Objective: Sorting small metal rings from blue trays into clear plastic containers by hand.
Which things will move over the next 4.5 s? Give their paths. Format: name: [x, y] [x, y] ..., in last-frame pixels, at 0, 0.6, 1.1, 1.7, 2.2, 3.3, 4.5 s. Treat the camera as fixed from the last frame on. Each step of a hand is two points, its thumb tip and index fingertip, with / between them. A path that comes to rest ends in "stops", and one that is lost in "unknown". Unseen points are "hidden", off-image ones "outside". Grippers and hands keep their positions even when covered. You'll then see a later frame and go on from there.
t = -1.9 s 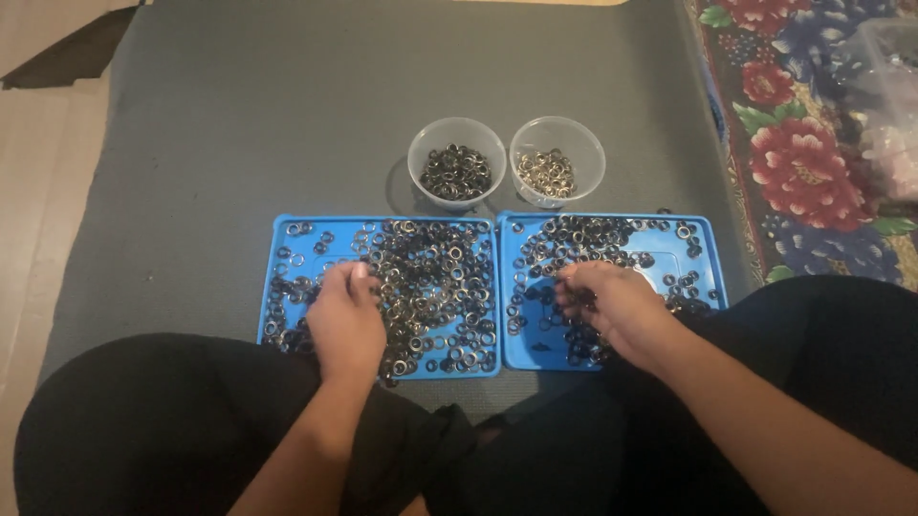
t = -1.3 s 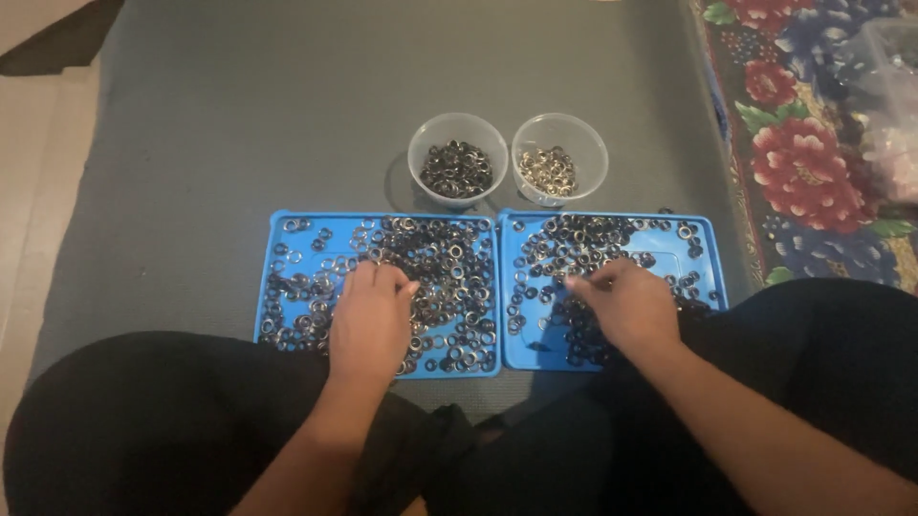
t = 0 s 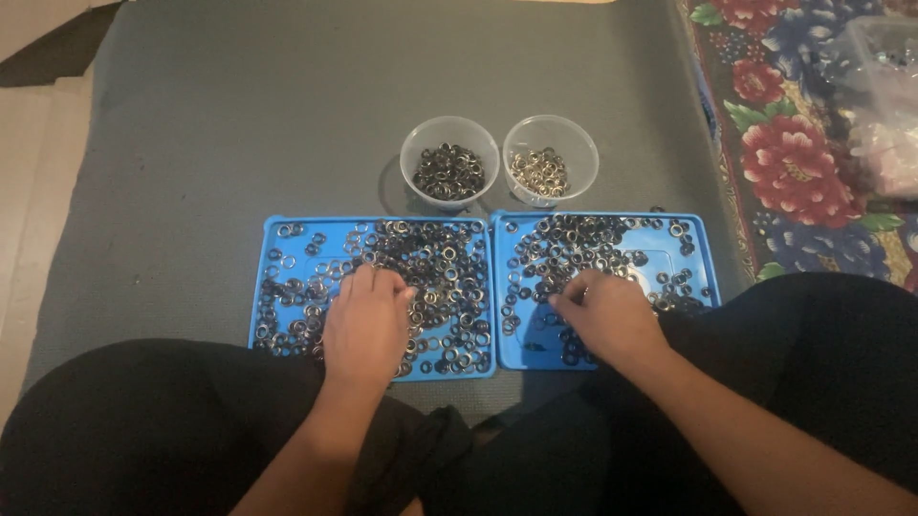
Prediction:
bunch of dark metal rings: hidden hidden [377, 291] [408, 286] hidden hidden hidden
bunch of dark metal rings: [577, 295] [568, 293] [555, 290] [544, 288] [547, 287] hidden hidden
left hand: [411, 291]/[397, 293] [380, 267]/[388, 278] [350, 259]/[377, 272] [422, 289]/[425, 279] [459, 183]/[443, 167] [413, 303]/[408, 288] [411, 294]/[408, 261]
right hand: [559, 302]/[569, 301] [572, 279]/[565, 290] [555, 282]/[548, 286] [549, 296]/[534, 283] [548, 292]/[540, 275] [516, 237]/[514, 223] [573, 299]/[565, 284]

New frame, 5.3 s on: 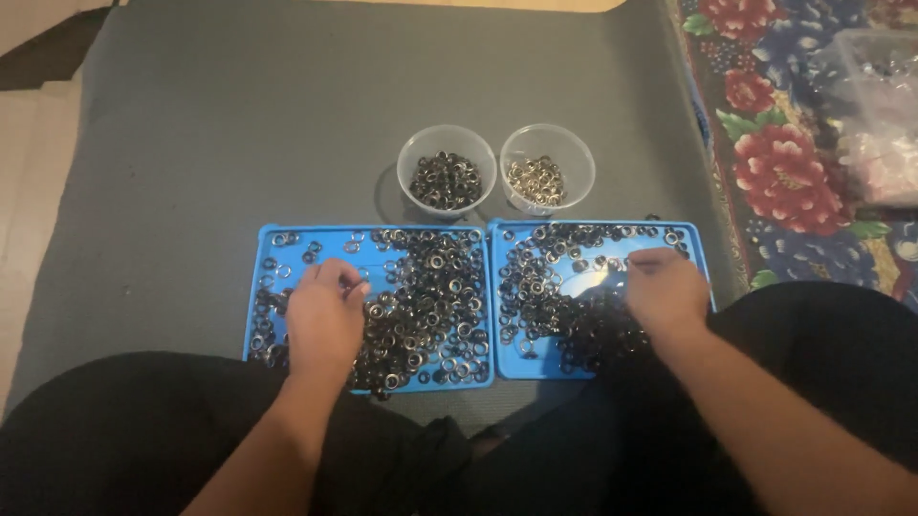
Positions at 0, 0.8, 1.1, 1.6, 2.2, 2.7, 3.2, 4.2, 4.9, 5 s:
bunch of silver metal rings: hidden [329, 291] [325, 292] [309, 291] [338, 281] hidden hidden hidden hidden hidden
left hand: [365, 292]/[353, 289] [351, 284]/[350, 281] [341, 283]/[342, 279] [333, 285]/[329, 287] [354, 284]/[351, 277] [356, 277]/[351, 276] [362, 290]/[356, 279] [366, 285]/[350, 276] [366, 275]/[349, 276] [364, 283]/[353, 282]
right hand: [631, 272]/[629, 267] [594, 267]/[616, 255] [603, 266]/[613, 260] [603, 265]/[612, 267] [612, 264]/[629, 270] stops

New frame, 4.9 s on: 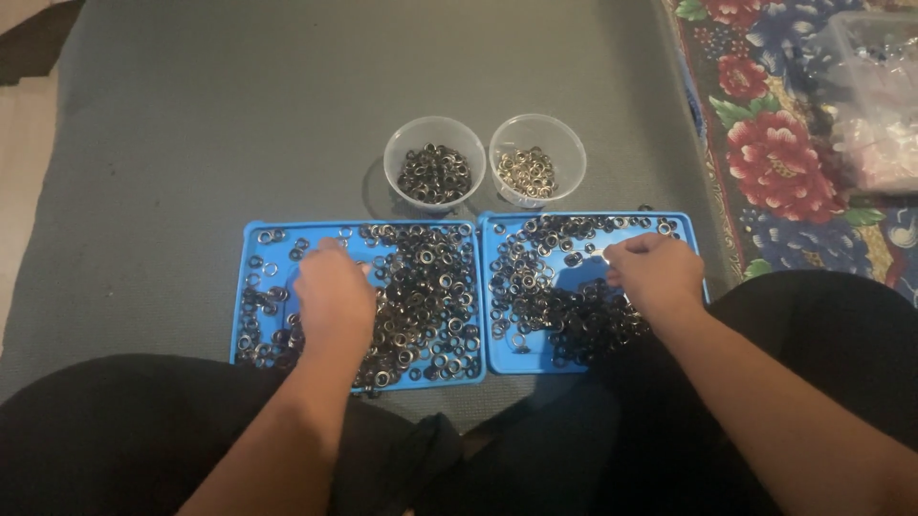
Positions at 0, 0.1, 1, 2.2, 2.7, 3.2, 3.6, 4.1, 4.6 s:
left hand: [357, 266]/[339, 266] [355, 274]/[343, 272] [364, 276]/[350, 273] [535, 180]/[532, 179] [480, 184]/[478, 191] [345, 271]/[351, 275] [411, 348]/[393, 304] [388, 315]/[378, 284] [414, 351]/[401, 357]
right hand: [611, 256]/[624, 253] [611, 254]/[622, 253] [601, 259]/[609, 258] [600, 270]/[598, 263] [595, 257]/[598, 254] [576, 153]/[570, 145] [539, 308]/[575, 250] [554, 309]/[567, 264] [542, 314]/[557, 328]

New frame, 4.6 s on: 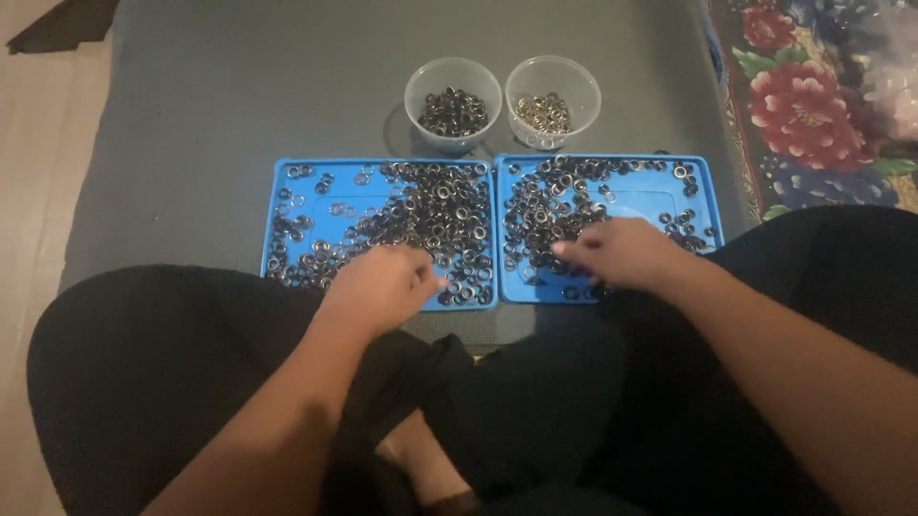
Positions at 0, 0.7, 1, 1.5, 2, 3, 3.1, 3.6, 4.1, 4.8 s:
left hand: [435, 280]/[423, 287] [433, 264]/[428, 253] [445, 267]/[434, 214] [412, 251]/[419, 238] [397, 240]/[405, 224] [389, 243]/[387, 233] [398, 244]/[397, 228] [394, 237]/[387, 226] [402, 232]/[386, 233] [400, 246]/[395, 232]
right hand: [564, 249]/[579, 267] [571, 241]/[574, 240] [571, 248]/[569, 217] [580, 251]/[580, 234] [592, 240]/[578, 227] [578, 255]/[573, 236] [578, 262]/[575, 244] [586, 235]/[584, 227] [585, 234]/[586, 228] [575, 241]/[589, 244]

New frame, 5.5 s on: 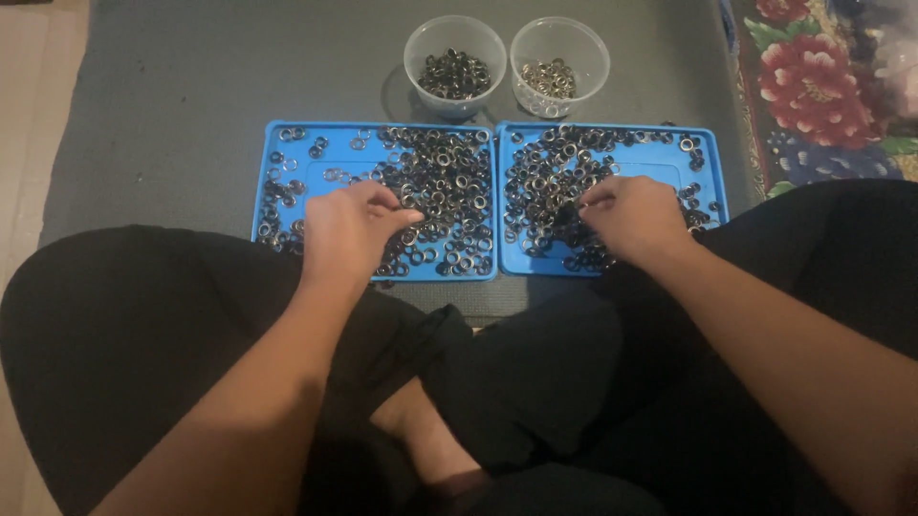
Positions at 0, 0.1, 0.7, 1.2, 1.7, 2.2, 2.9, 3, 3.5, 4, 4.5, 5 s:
bunch of dark metal rings: [380, 206] [381, 208] [372, 205] hidden hidden hidden [380, 214] [388, 224] [371, 203] [358, 197] [364, 195] [370, 200]
left hand: [416, 220]/[393, 209] [420, 216]/[397, 212] [385, 211]/[384, 207] [407, 231]/[392, 216] [381, 193]/[377, 200] [345, 181]/[346, 185] [410, 214]/[390, 215] [411, 242]/[393, 222] [395, 207]/[383, 205] [377, 191]/[386, 196] [374, 196]/[377, 177] [388, 203]/[397, 198]
right hand: [589, 215]/[589, 205] [589, 212]/[589, 202] [601, 194]/[592, 211] [569, 233]/[582, 224] [585, 201]/[595, 203] [591, 200]/[597, 198] [574, 231]/[584, 224] [576, 227]/[581, 224] [575, 210]/[588, 214] [577, 207]/[579, 207] [593, 187]/[587, 193] [604, 192]/[603, 216]

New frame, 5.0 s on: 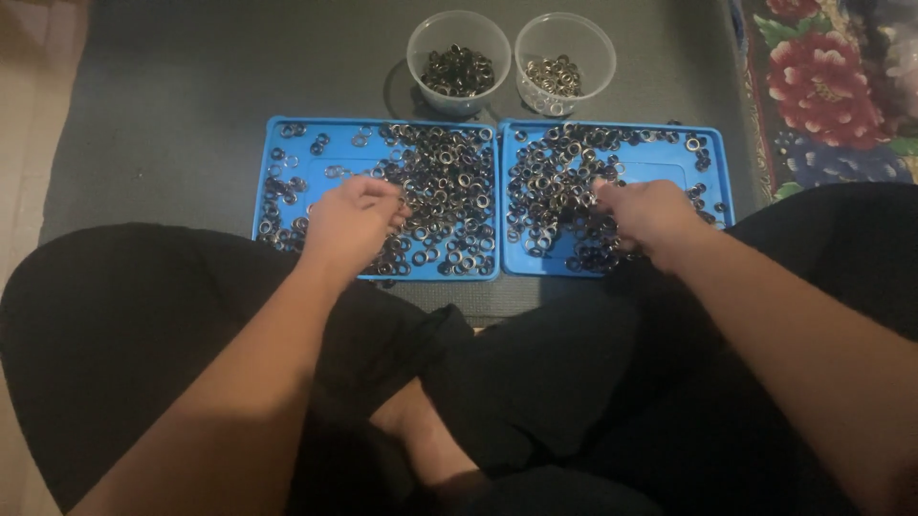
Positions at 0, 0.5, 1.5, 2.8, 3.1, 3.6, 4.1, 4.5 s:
bunch of dark metal rings: [373, 201] [395, 220] [419, 231] [390, 206] [376, 204] [387, 208] stops
bunch of dark metal rings: [611, 209] hidden hidden [614, 208] [602, 223] [602, 223] [612, 213] [588, 211]
left hand: [391, 203]/[400, 198] [427, 230]/[406, 220] [438, 250]/[426, 236] [407, 207]/[405, 209] [395, 191]/[401, 196] [410, 205]/[413, 206] [408, 188]/[408, 199] [414, 204]/[413, 203]
right hand: [607, 193]/[606, 216] [576, 229]/[584, 233] [554, 235]/[578, 232] [606, 191]/[595, 191] [592, 203]/[579, 207] [592, 199]/[574, 202] [600, 183]/[591, 188] [568, 221]/[580, 214]

